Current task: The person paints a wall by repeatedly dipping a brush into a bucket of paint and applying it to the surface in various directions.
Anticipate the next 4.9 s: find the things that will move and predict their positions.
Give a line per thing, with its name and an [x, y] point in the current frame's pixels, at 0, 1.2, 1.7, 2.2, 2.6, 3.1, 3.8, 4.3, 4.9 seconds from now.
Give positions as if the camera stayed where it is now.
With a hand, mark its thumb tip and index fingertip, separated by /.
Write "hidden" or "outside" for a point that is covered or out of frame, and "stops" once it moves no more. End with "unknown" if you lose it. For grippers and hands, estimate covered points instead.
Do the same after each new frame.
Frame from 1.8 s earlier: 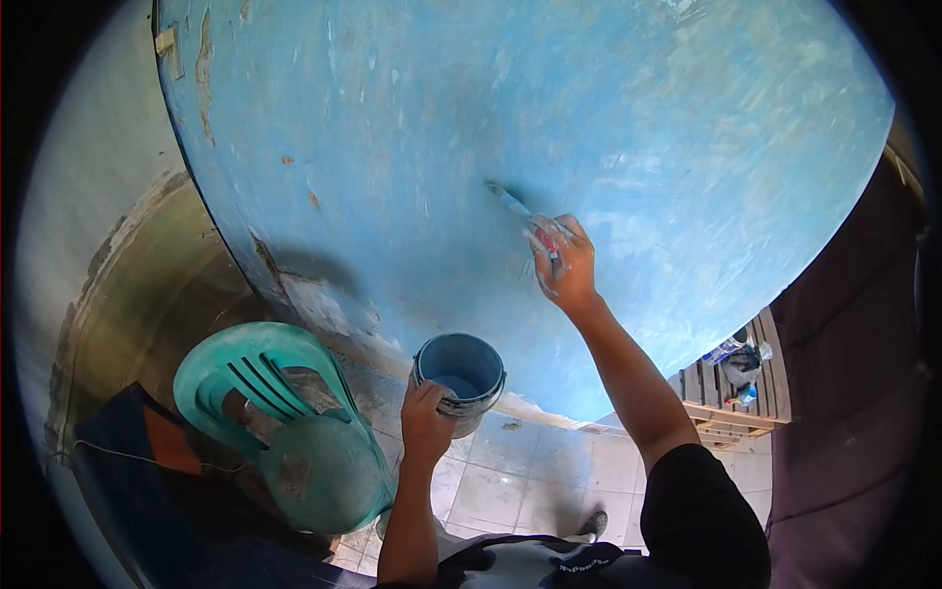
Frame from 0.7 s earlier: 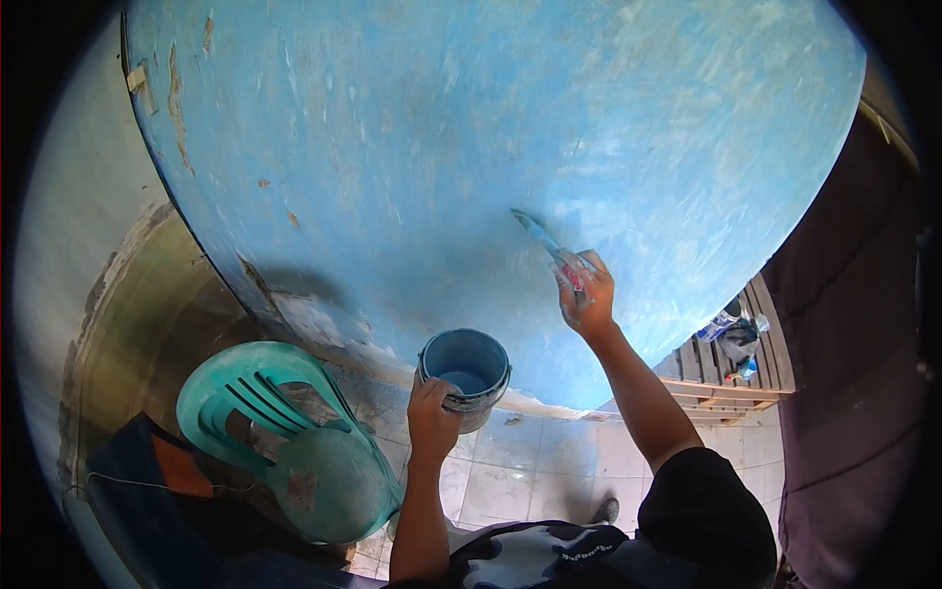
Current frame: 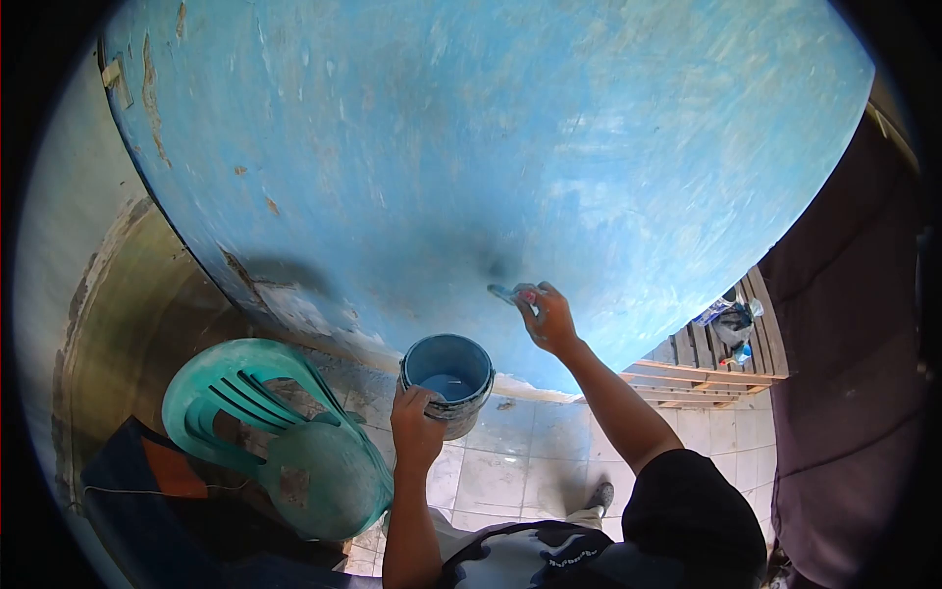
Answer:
small paint bucket: [446, 383] [545, 365] [520, 382] [498, 388] [497, 391] [498, 379] [480, 381] [502, 370] [597, 340]
paintbrush with red-tipped handle: [512, 296] [593, 227] [614, 180] [605, 138] [537, 261] [613, 127] [578, 221] [602, 228] [688, 318]
left hand: [440, 413]/[437, 399] [529, 401]/[529, 385] [507, 418]/[507, 404] [489, 427]/[486, 412] [487, 430]/[485, 415] [490, 421]/[487, 405] [476, 420]/[471, 406] [494, 413]/[491, 398] [567, 395]/[577, 395]
right hand: [519, 301]/[519, 295] [597, 243]/[590, 226] [609, 235]/[611, 200] [602, 179]/[596, 140] [538, 297]/[526, 277] [609, 166]/[609, 127] [583, 272]/[573, 244] [603, 261]/[596, 235] [703, 319]/[699, 312]

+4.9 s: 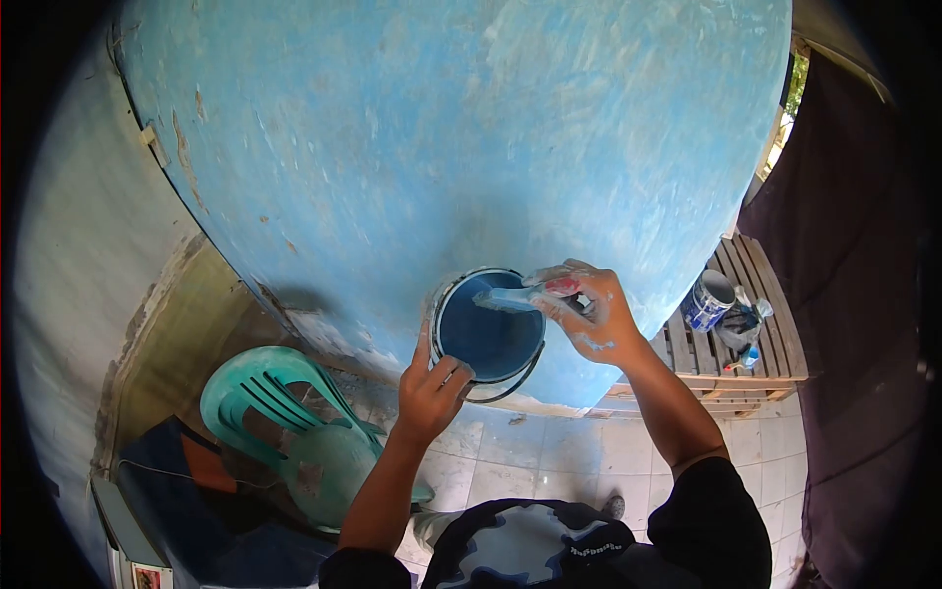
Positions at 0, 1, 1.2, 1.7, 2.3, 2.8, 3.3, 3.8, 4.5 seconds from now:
small paint bucket: [486, 328] [518, 312] [536, 309] [548, 294] [511, 309] [504, 322] [494, 332] [495, 336] [521, 278]
paintbrush with red-tipped handle: [523, 297] [575, 308] [587, 309] [614, 126] [586, 147] [555, 246] [557, 247] [576, 183] [596, 212]
left hand: [464, 374]/[464, 371] [513, 363]/[502, 350] [526, 357]/[519, 343] [514, 311]/[516, 289] [484, 329]/[485, 306] [482, 344]/[479, 323] [477, 354]/[473, 337] [484, 360]/[478, 345] [492, 344]/[496, 336]
right hand: [537, 297]/[539, 292] [591, 318]/[595, 312] [618, 302]/[614, 304] [630, 142]/[631, 123] [597, 172]/[584, 150] [569, 258]/[554, 242] [562, 275]/[551, 261] [576, 217]/[566, 197] [612, 206]/[611, 195]

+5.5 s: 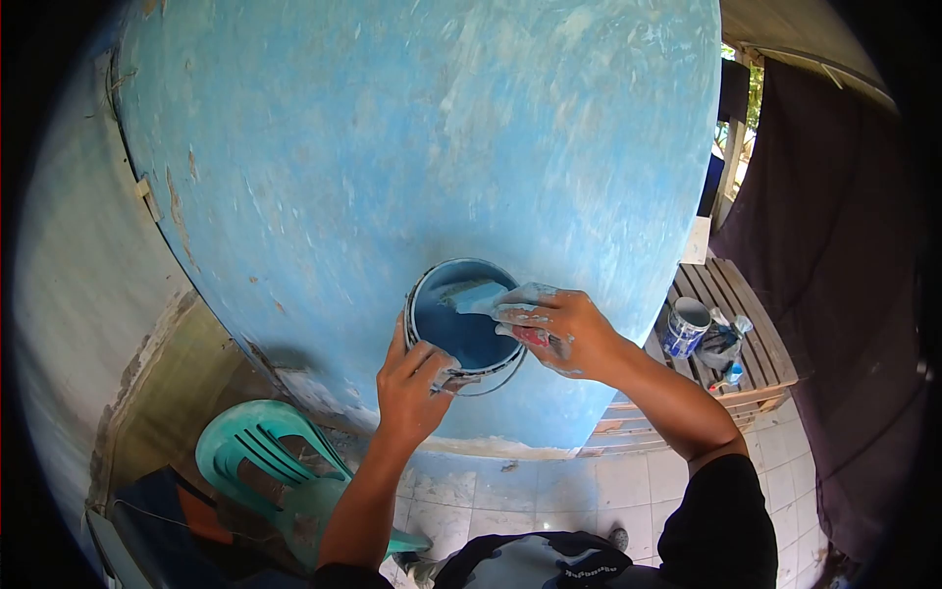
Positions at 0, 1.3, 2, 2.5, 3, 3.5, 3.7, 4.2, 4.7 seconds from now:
small paint bucket: [464, 320] [455, 255] [425, 254] [400, 244] [399, 254] [399, 310] [394, 309] [348, 320] [334, 318]
paintbrush with red-tipped handle: [493, 306] [506, 126] [478, 119] [460, 160] [461, 134] [415, 221] [413, 256] [371, 299] [353, 302]
left hand: [451, 378]/[450, 366] [429, 274]/[423, 253] [395, 280]/[392, 255] [377, 279]/[376, 257] [379, 298]/[376, 276] [404, 346]/[389, 334] [401, 347]/[385, 336] [338, 359]/[333, 349] [319, 360]/[314, 345]
right hand: [515, 340]/[496, 317] [521, 144]/[510, 127] [490, 135]/[474, 118] [475, 182]/[455, 168] [471, 164]/[454, 148] [425, 216]/[424, 211] [420, 246]/[421, 244] [371, 303]/[376, 295] [359, 297]/[364, 294]

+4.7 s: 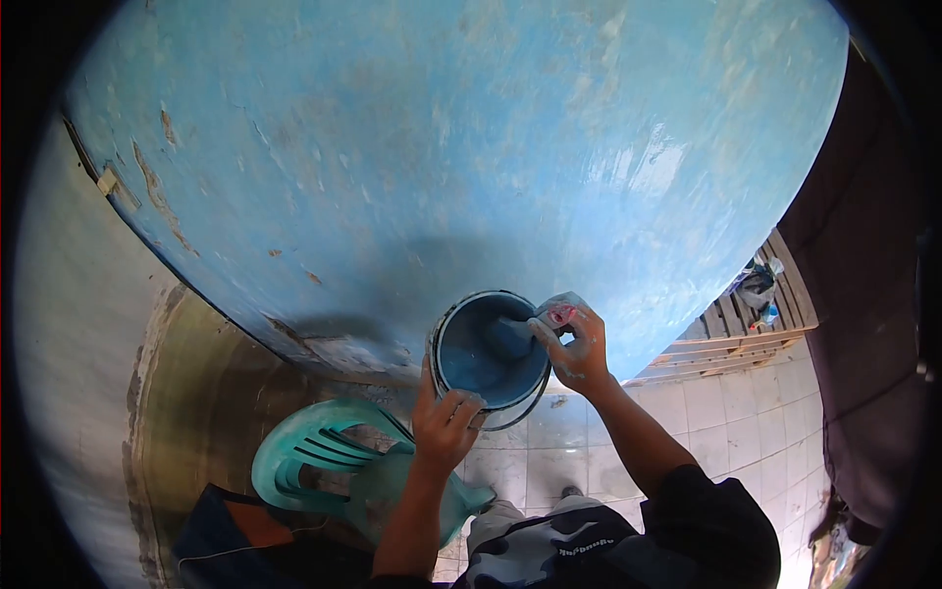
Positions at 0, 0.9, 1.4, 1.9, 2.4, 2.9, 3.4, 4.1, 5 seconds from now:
small paint bucket: [490, 353] [727, 356] [758, 365] [771, 351] [751, 324] [753, 279] [735, 277] [780, 293] [788, 270]
paintbrush with red-tipped handle: [525, 333] [769, 337] [798, 351] [811, 337] [779, 321] [845, 246] [811, 78] [794, 198] [854, 280]
left hand: [480, 414]/[478, 403] [707, 420]/[710, 415] [732, 422]/[748, 399] [750, 408]/[752, 399] [728, 383]/[733, 376] [735, 344]/[725, 317] [716, 332]/[713, 316] [766, 333]/[774, 317] [780, 325]/[784, 314]
right hand: [533, 325]/[542, 321] [776, 332]/[778, 323] [805, 349]/[808, 339] [815, 336]/[821, 323] [783, 330]/[792, 310] [863, 240]/[863, 235] [816, 117]/[818, 90] [802, 226]/[790, 204] [858, 291]/[858, 271]

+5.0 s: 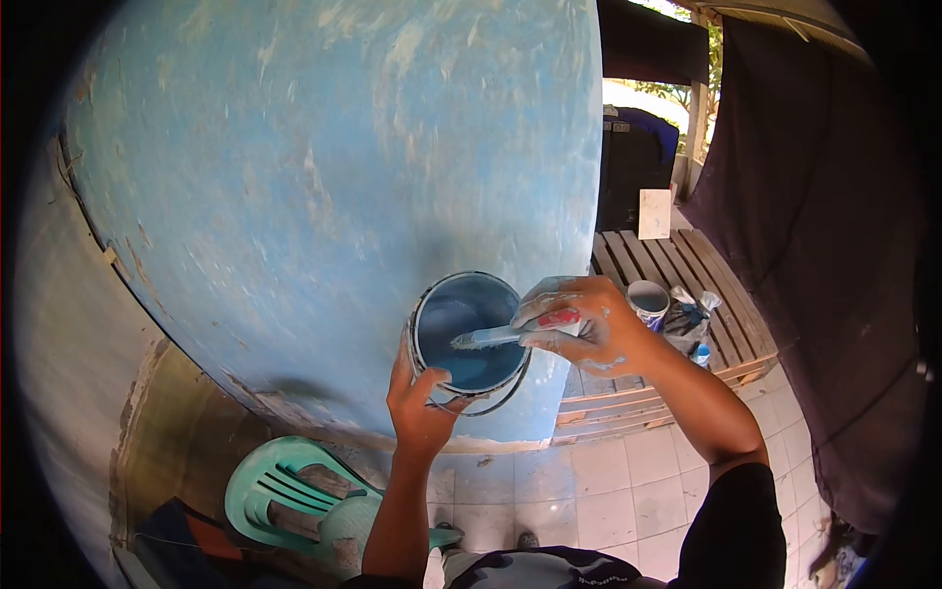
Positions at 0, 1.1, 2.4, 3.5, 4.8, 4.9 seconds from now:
small paint bucket: [469, 336] [472, 351] [495, 307] [471, 268] [498, 310] [501, 309]
paintbrush with red-tipped handle: [509, 334] [493, 360] [514, 327] [502, 152] [564, 94] [563, 92]
left hand: [473, 393]/[446, 381] [463, 408]/[447, 396] [484, 369]/[461, 355] [453, 302]/[434, 278] [490, 345]/[473, 322] [492, 346]/[474, 323]
right hand: [531, 347]/[522, 321] [518, 376]/[496, 358] [540, 354]/[519, 332] [523, 182]/[496, 157] [578, 141]/[555, 110] [578, 130]/[556, 100]

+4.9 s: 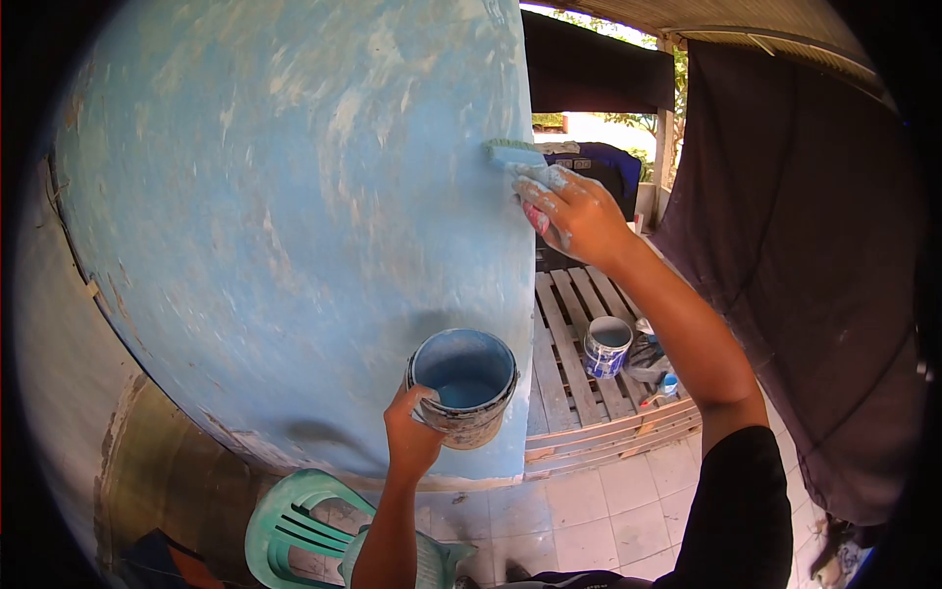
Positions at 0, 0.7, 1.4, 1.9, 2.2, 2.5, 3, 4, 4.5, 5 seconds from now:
small paint bucket: [462, 384] [451, 392] [420, 411] [426, 412] [436, 402] [444, 386] [443, 387] [454, 352] [438, 370] [397, 390]
paintbrush with red-tipped handle: [525, 175] [527, 233] [482, 303] [467, 272] [497, 193] [515, 151] [537, 125] [575, 171] [548, 279] [471, 253]
left hand: [455, 418]/[437, 400] [447, 428]/[425, 410] [414, 444]/[395, 429] [430, 442]/[406, 429] [436, 435]/[412, 423] [437, 427]/[416, 410] [436, 427]/[414, 408] [435, 392]/[414, 365] [419, 404]/[401, 382] [389, 426]/[364, 403]
right hand: [538, 214]/[517, 186] [538, 276]/[518, 255] [494, 334]/[475, 319] [487, 316]/[463, 297] [513, 226]/[490, 206] [529, 197]/[508, 172] [552, 166]/[532, 139] [591, 191]/[578, 170] [558, 318]/[545, 294] [480, 291]/[470, 274]

